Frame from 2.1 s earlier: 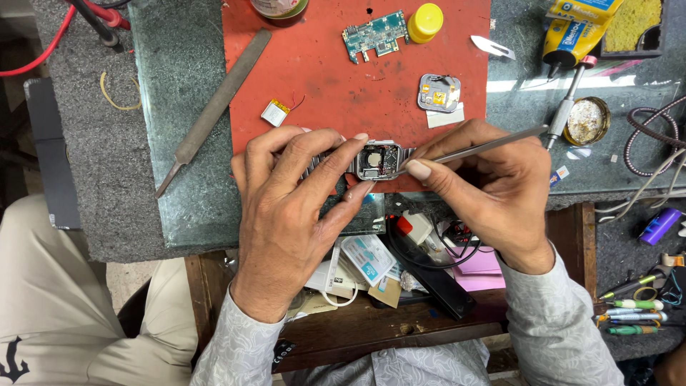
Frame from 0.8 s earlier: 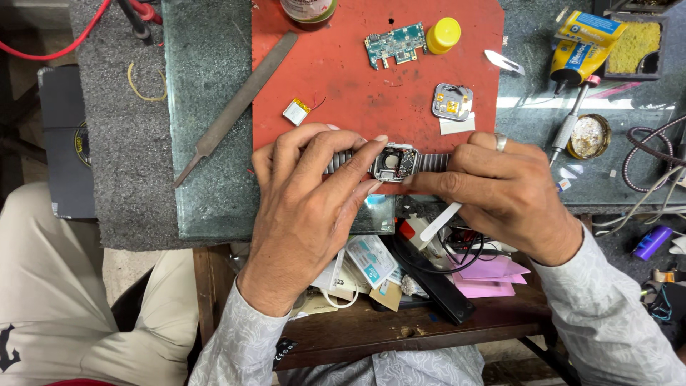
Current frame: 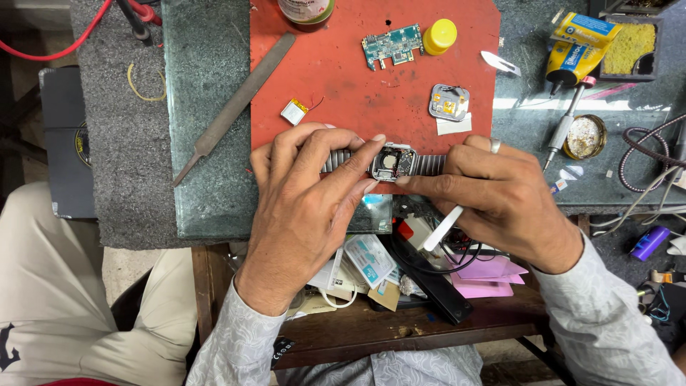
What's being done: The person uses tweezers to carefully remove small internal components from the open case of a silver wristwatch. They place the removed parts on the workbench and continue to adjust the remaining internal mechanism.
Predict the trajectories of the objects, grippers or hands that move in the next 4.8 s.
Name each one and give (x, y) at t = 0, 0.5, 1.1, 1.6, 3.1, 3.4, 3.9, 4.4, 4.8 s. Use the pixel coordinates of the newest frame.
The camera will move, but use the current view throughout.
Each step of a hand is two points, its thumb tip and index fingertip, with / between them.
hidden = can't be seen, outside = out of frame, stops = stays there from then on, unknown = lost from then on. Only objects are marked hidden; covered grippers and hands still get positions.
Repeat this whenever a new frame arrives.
metal tweezers: (450, 220) (450, 221) (429, 222) (428, 224) (433, 206) (452, 197) (471, 206) (493, 218) (570, 195)
left hand: (373, 191)/(383, 141) (372, 192)/(381, 144) (371, 190)/(383, 141) (371, 189)/(384, 144) (374, 191)/(384, 144) (374, 188)/(383, 148) (374, 188)/(384, 146) (371, 185)/(388, 146) (394, 191)/(385, 131)
right hand: (438, 203)/(405, 183) (422, 211)/(399, 185) (403, 212)/(384, 183) (404, 213)/(388, 184) (410, 183)/(406, 172) (423, 178)/(422, 172) (511, 145)/(510, 160) (469, 189)/(448, 180) (600, 172)/(513, 170)

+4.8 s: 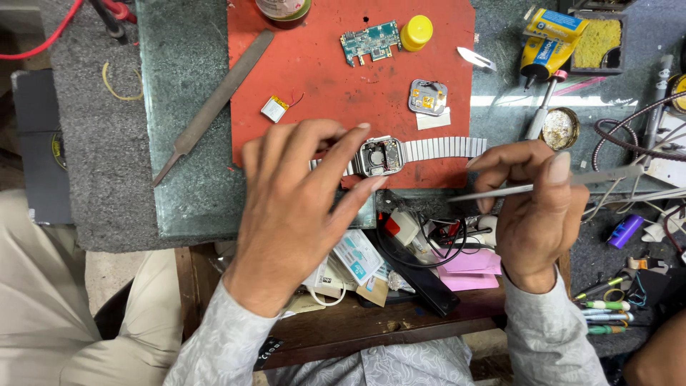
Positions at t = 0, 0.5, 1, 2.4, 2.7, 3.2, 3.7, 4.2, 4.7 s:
silver wristwatch with open case: (379, 157) (402, 155) (395, 143) (375, 155) (370, 155) (378, 151) (390, 151) (386, 148) (395, 163)
metal tweezers: (544, 186) (445, 159) (464, 157) (339, 30) (402, 79) (495, 151) (463, 186) (464, 183) (474, 181)
small silver battery with yellow tape: (274, 108) (274, 108) (274, 108) (274, 108) (274, 108) (274, 108) (268, 97) (262, 86) (281, 66)
left hand: (376, 187)/(363, 128) (368, 168)/(399, 136) (339, 158)/(364, 128) (436, 245)/(455, 236) (408, 247)/(415, 227) (385, 185)/(373, 118) (366, 163)/(338, 79) (268, 106)/(243, 25) (344, 101)/(343, 60)
right hand: (571, 162)/(490, 165) (432, 174)/(429, 142) (471, 138)/(452, 116) (320, 59)/(327, 43) (460, 24)/(417, 46) (475, 145)/(483, 132) (410, 199)/(440, 163) (415, 194)/(440, 175) (421, 194)/(444, 167)

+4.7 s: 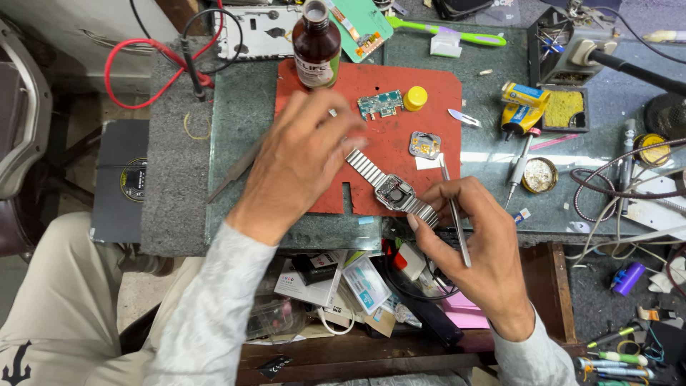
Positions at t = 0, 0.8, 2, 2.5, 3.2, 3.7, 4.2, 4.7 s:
silver wristwatch with open case: (394, 194) (396, 176) stops
metal tweezers: (454, 210) (503, 186) (430, 212) (430, 214) (431, 213) (439, 211) (436, 212) (428, 215)
small silver battery with yellow tape: (313, 123) (341, 97) stops
left hand: (358, 147)/(359, 119) (331, 207)/(316, 179) (389, 204)/(378, 169) (394, 203)/(376, 170) (393, 201)/(377, 169) (397, 202)/(379, 167) (392, 203)/(376, 169) (388, 203)/(374, 169)
right hand: (414, 220)/(432, 199) (480, 163)/(486, 134) (400, 195)/(409, 189) (403, 195)/(414, 193) (404, 193)/(413, 191) (411, 190)/(420, 188) (404, 190)/(412, 188) (399, 195)/(409, 197)

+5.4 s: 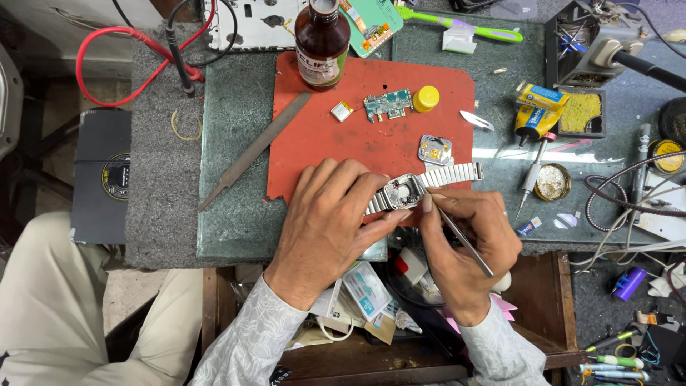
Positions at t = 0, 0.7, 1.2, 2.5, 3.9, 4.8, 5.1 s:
silver wristwatch with open case: (403, 192) (402, 192) (432, 204) (412, 188) stops
metal tweezers: (456, 229) (452, 230) (498, 240) (453, 223) (457, 229) stops
left hand: (402, 217)/(382, 185) (402, 217)/(383, 186) (434, 230)/(425, 181) (406, 215)/(396, 172) (404, 218)/(398, 175) stops
right hand: (427, 199)/(438, 203) (427, 198)/(437, 202) (463, 218)/(471, 214) (429, 213)/(434, 203) (428, 221)/(432, 213) stops

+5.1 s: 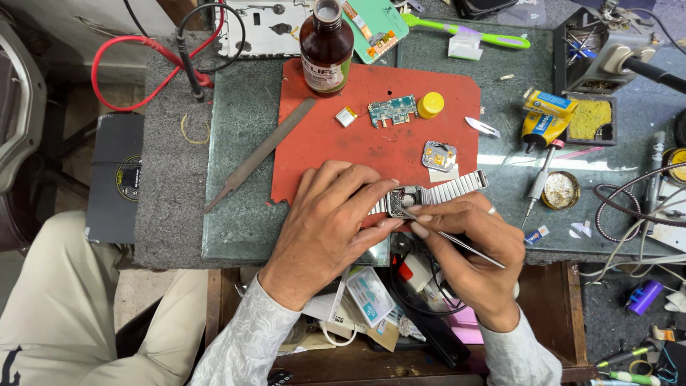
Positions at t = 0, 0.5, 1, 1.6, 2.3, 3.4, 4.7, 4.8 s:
metal tweezers: (452, 238) (458, 237) (449, 229) (464, 236) (438, 239) (441, 243) (451, 236) (459, 237)
right hand: (421, 231)/(426, 223) (426, 234)/(432, 228) (419, 215)/(423, 209) (429, 210)/(438, 211) (414, 215)/(420, 217) (418, 210)/(427, 216) (426, 206)/(435, 207) (430, 204)/(439, 206)

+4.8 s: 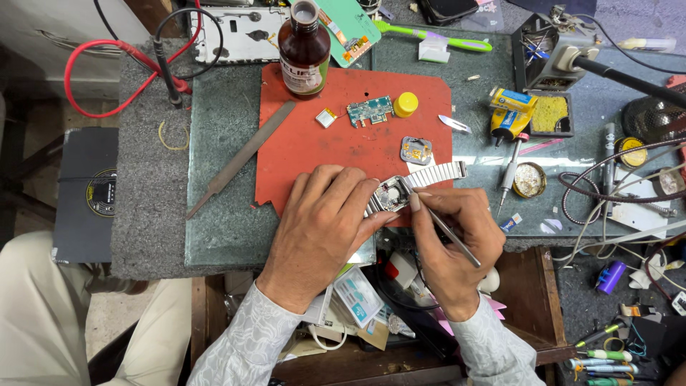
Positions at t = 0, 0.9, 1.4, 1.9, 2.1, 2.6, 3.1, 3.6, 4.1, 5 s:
silver wristwatch with open case: (392, 194) (391, 195) (391, 195) (391, 197) (392, 194) (397, 194) (403, 203) (384, 199) (364, 195) (372, 191)
metal tweezers: (444, 226) (440, 226) (437, 226) (443, 229) (426, 237) (492, 223) (449, 203) (487, 296) (461, 191) (488, 194)
left hand: (391, 222)/(372, 185) (391, 221)/(371, 184) (391, 221)/(370, 186) (392, 223)/(371, 189) (386, 223)/(371, 186) (390, 223)/(374, 179) (389, 222)/(386, 188) (382, 384)/(399, 362) (325, 193)/(313, 175) (299, 164)/(301, 151)
right hand: (415, 198)/(424, 199) (412, 200)/(422, 201) (410, 202)/(418, 202) (416, 202)/(425, 200) (402, 213)/(410, 215) (474, 199)/(465, 194) (441, 207)/(423, 183) (448, 340)/(469, 319) (426, 186)/(428, 174) (461, 163)/(462, 144)

